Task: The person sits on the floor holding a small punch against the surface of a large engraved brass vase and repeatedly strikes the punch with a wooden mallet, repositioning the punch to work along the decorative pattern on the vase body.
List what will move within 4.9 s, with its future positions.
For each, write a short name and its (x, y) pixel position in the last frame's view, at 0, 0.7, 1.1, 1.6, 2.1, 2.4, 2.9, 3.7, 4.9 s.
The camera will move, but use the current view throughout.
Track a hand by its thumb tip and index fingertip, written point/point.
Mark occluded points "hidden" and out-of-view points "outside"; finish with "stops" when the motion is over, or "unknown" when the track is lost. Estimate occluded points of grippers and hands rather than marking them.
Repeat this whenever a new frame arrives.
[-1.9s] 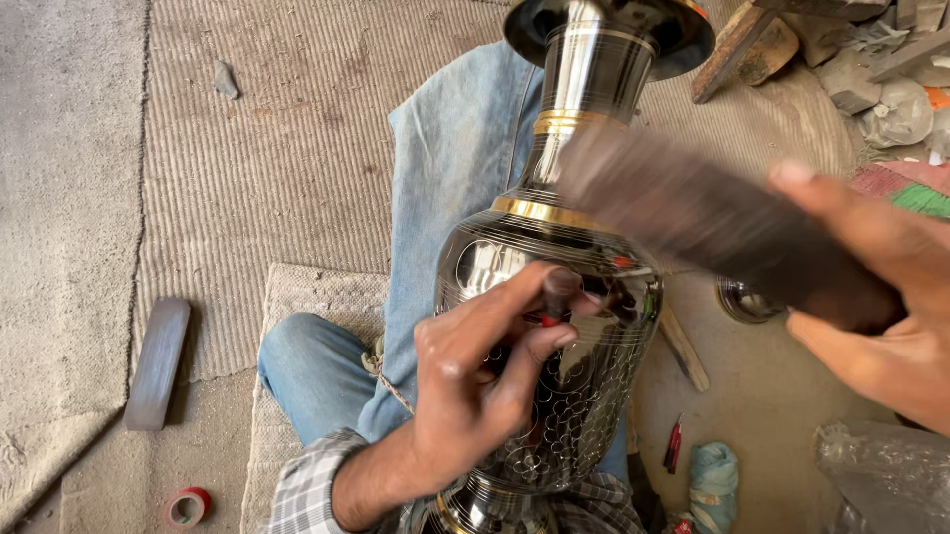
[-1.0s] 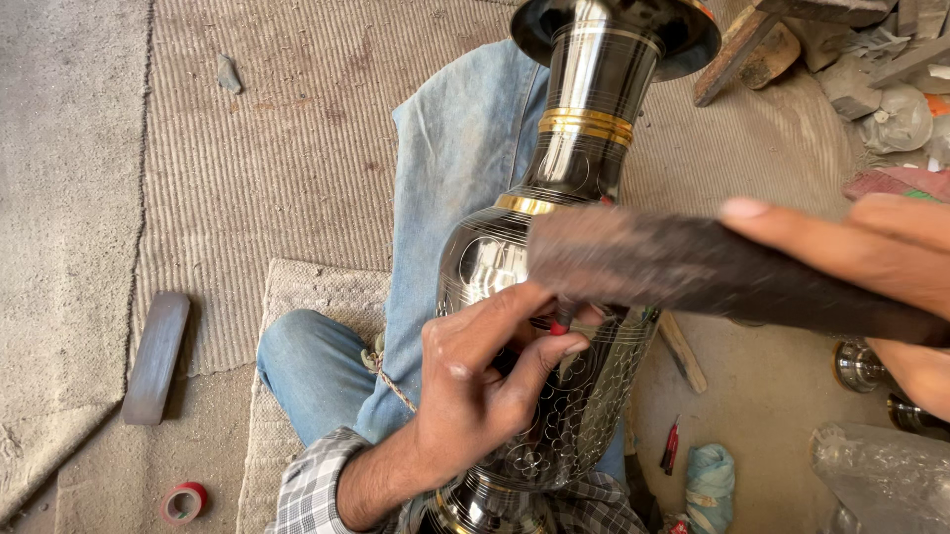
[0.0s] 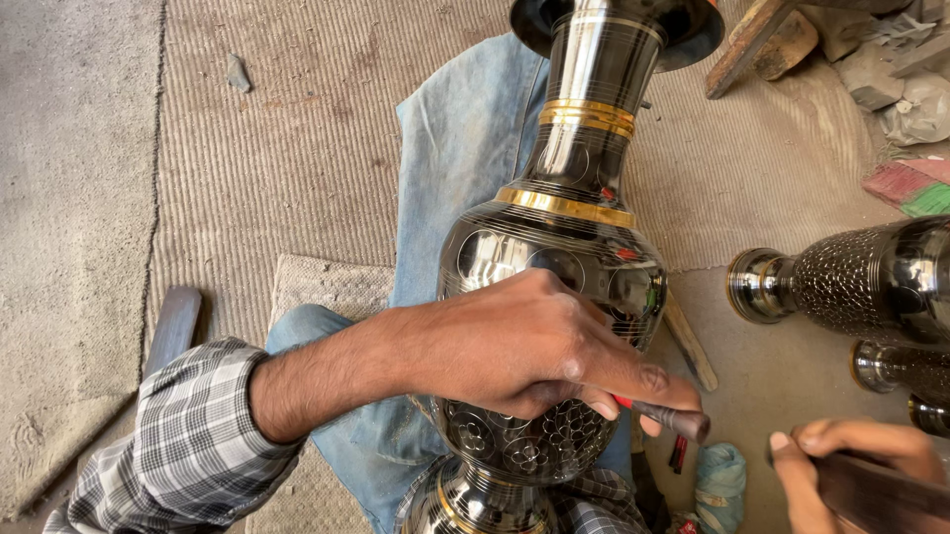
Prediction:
small metal punch with red tape: (661, 414) (664, 333) (661, 405) (658, 414) (524, 298) (501, 317) (566, 327) (663, 383) (520, 330)
dark wooden mallet: (888, 500) (737, 489) (805, 477) (838, 470) (853, 341) (720, 250) (724, 279) (783, 411) (853, 216)
left hand: (593, 404)/(697, 393) (640, 375)/(697, 318) (613, 428)/(712, 407) (605, 417)/(713, 411) (555, 328)/(529, 265) (539, 337)/(493, 295) (587, 347)/(585, 300) (623, 401)/(716, 373) (550, 345)/(518, 304)
right hand: (779, 435)/(813, 452) (621, 443)/(725, 430) (691, 468)/(726, 447) (760, 446)/(788, 438) (754, 397)/(822, 358) (790, 309)/(802, 243) (810, 331)/(763, 263) (722, 448)/(787, 417) (787, 324)/(808, 296)

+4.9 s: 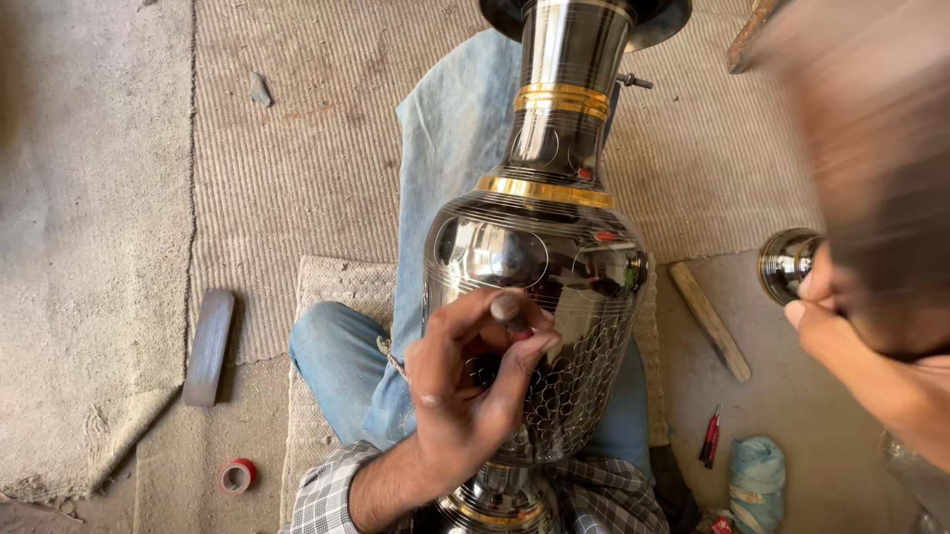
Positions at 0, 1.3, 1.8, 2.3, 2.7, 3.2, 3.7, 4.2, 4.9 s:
small metal punch with red tape: (512, 316) (643, 409) (659, 395) (654, 375) (613, 337) (509, 323) (551, 331) (599, 340) (655, 388)
dark wooden mallet: (879, 185) (742, 449) (820, 493) (846, 406) (874, 316) (628, 278) (588, 297) (704, 339) (810, 481)
left hand: (544, 331)/(507, 291) (583, 401)/(678, 401) (609, 407)/(697, 395) (569, 364)/(678, 354) (569, 355)/(626, 303) (528, 328)/(506, 289) (525, 349)/(512, 331) (586, 357)/(620, 319) (611, 398)/(687, 388)
right hand: (811, 306)/(832, 274) (736, 454)/(781, 438) (744, 446)/(794, 440) (741, 413)/(816, 378) (760, 368)/(785, 333) (735, 308)/(670, 223) (772, 309)/(653, 228) (778, 388)/(810, 292) (706, 437)/(741, 450)

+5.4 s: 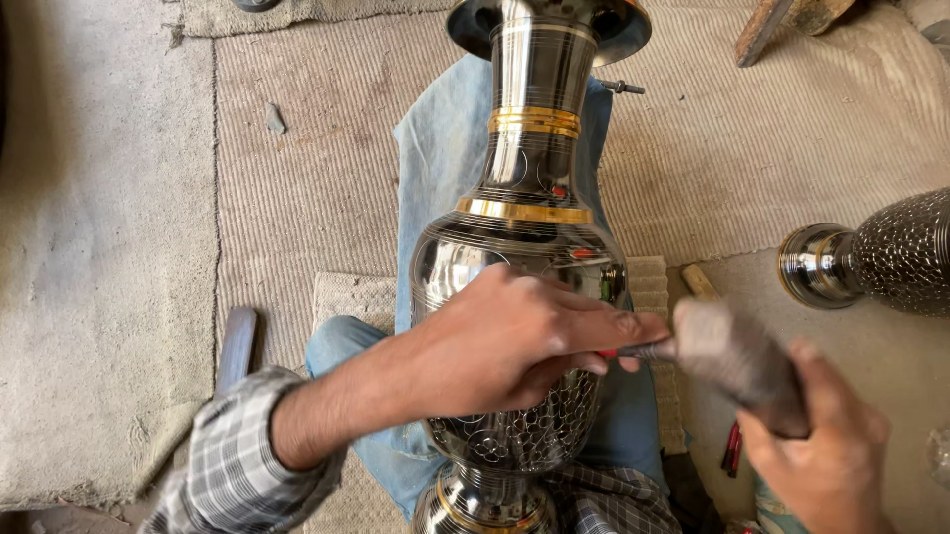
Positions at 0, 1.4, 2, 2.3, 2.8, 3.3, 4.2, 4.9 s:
small metal punch with red tape: (641, 350) (518, 336) (647, 364) (639, 341) (521, 302) (479, 375) (603, 307) (594, 290)
dark wooden mallet: (742, 366) (659, 301) (852, 453) (846, 356) (668, 220) (609, 301) (894, 449) (846, 362)
left hand: (579, 361)/(652, 330) (544, 329)/(525, 291) (597, 369)/(673, 348) (583, 344)/(665, 313) (535, 321)/(527, 283) (514, 355)/(438, 321) (586, 338)/(619, 267) (589, 320)/(625, 266)
right hand: (750, 400)/(779, 359) (793, 329)/(706, 242) (764, 422)/(813, 435) (778, 383)/(828, 362) (769, 280)/(699, 187) (806, 290)/(614, 248) (838, 412)/(872, 414) (763, 403)/(827, 376)

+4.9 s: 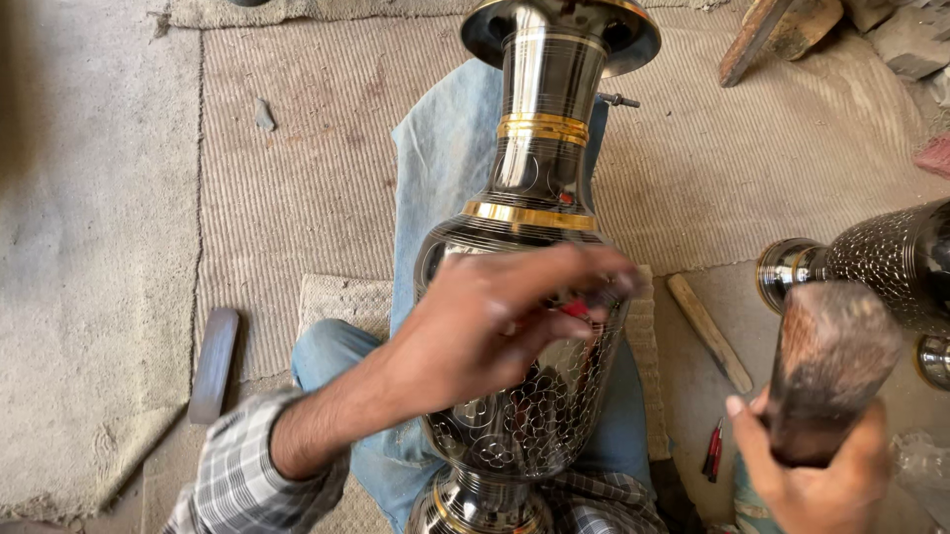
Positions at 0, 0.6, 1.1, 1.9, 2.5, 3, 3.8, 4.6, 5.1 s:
small metal punch with red tape: (598, 297) (514, 309) (491, 345) hidden hidden (562, 358) (590, 318) (635, 357) (631, 390)
dark wooden mallet: (824, 371) (663, 271) (672, 274) (558, 324) (579, 309) (709, 353) (696, 390) (747, 377) (696, 405)
left hand: (591, 326)/(631, 274) (534, 314)/(520, 279) (519, 361)/(491, 314) (505, 365)/(446, 338) (517, 365)/(483, 338) (559, 380)/(588, 325) (582, 346)/(605, 279) (601, 378)/(672, 330) (598, 406)/(672, 385)
right hand: (746, 410)/(807, 384) (793, 312)/(717, 233) (775, 311)/(721, 237) (746, 314)/(559, 289) (774, 316)/(634, 267) (785, 415)/(811, 319) (606, 425)/(636, 411) (700, 417)/(756, 387) (674, 431)/(755, 419)

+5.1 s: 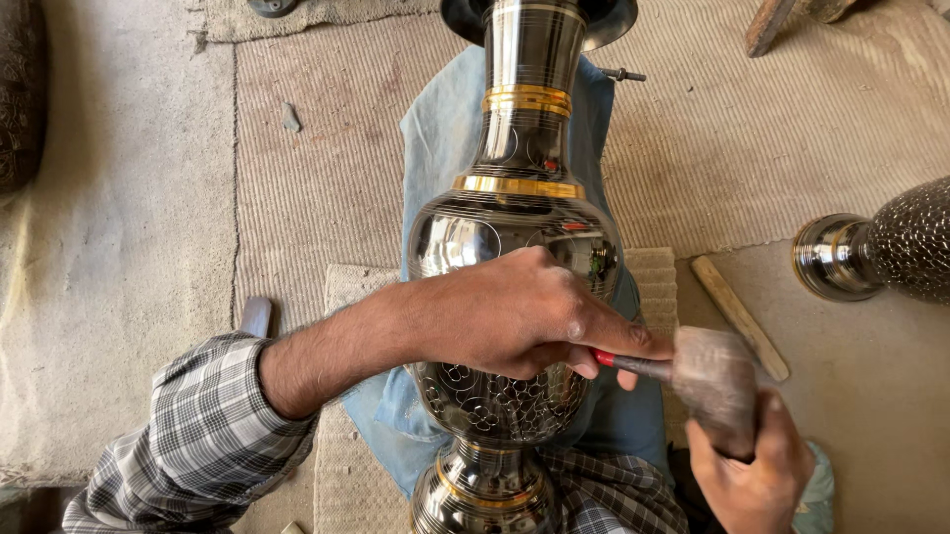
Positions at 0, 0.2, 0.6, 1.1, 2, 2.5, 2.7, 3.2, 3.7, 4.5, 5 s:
small metal punch with red tape: (631, 363) (632, 353) (625, 340) (625, 354) (631, 305) (639, 373) (637, 359) (600, 326) (556, 302) (556, 308) (484, 304)
dark wooden mallet: (718, 389) (728, 370) (735, 356) (862, 381) (746, 392) (830, 459) (808, 400) (712, 338) (696, 287) (672, 268) (730, 114)
left hand: (598, 380)/(671, 357) (595, 366)/(673, 343) (578, 363)/(656, 306) (582, 360)/(655, 328) (597, 336)/(647, 286) (590, 384)/(672, 369) (598, 360)/(679, 345) (574, 347)/(625, 298) (553, 312)/(570, 281) (541, 333)/(539, 306) (518, 316)/(475, 286)
right hand: (697, 416)/(782, 402) (721, 408)/(795, 372) (737, 400)/(775, 359) (746, 404)/(769, 381) (679, 429)/(727, 390) (716, 432)/(750, 435) (714, 418)/(756, 393) (768, 372)/(814, 335) (747, 349)/(748, 251) (764, 317)/(715, 219) (746, 236)/(764, 89)

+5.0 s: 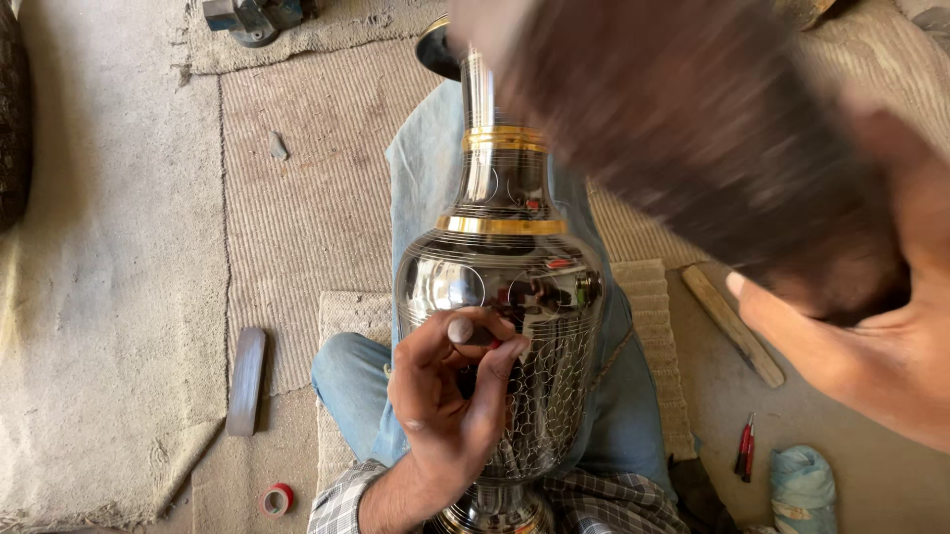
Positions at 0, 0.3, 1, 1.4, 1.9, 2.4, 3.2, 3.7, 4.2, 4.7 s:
small metal punch with red tape: (475, 335) (525, 319) (622, 360) (636, 378) (630, 371) (556, 320) (538, 312) (625, 331) (640, 357) (637, 377)
dark wooden mallet: (705, 148) (621, 250) (831, 359) (783, 402) (731, 396) (823, 260) (643, 265) (824, 303) (717, 393) (744, 413)
left hand: (510, 345)/(465, 318) (524, 342)/(516, 313) (562, 375)/(639, 338) (591, 394)/(668, 365) (583, 374)/(667, 361) (539, 350)/(551, 295) (545, 328)/(535, 305) (584, 354)/(653, 305) (616, 373)/(682, 352) (597, 391)/(678, 376)
right hand: (728, 263)/(735, 127) (740, 299)/(641, 218) (747, 399)/(784, 365) (706, 431)/(786, 391) (728, 415)/(780, 383) (742, 333)/(777, 245) (762, 307)/(693, 205) (741, 383)/(768, 336) (682, 432)/(721, 383) (698, 418)/(750, 393)

